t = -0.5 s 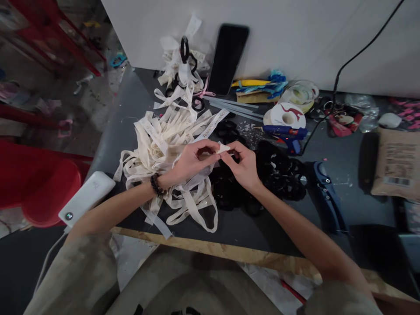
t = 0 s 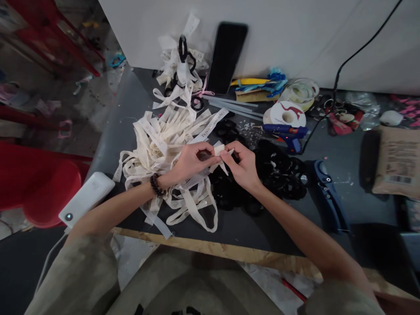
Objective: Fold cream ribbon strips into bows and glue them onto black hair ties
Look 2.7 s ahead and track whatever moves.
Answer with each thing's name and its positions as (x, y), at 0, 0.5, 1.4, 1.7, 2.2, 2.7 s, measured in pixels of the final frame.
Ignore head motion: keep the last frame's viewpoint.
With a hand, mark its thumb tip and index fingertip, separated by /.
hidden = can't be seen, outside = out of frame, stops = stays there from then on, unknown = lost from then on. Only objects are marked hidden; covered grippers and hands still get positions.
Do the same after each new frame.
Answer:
left hand: (229, 160)/(213, 161) (222, 155)/(202, 152) (220, 146)/(202, 139) (221, 151)/(207, 139) (219, 149)/(207, 149) (225, 155)/(210, 147)

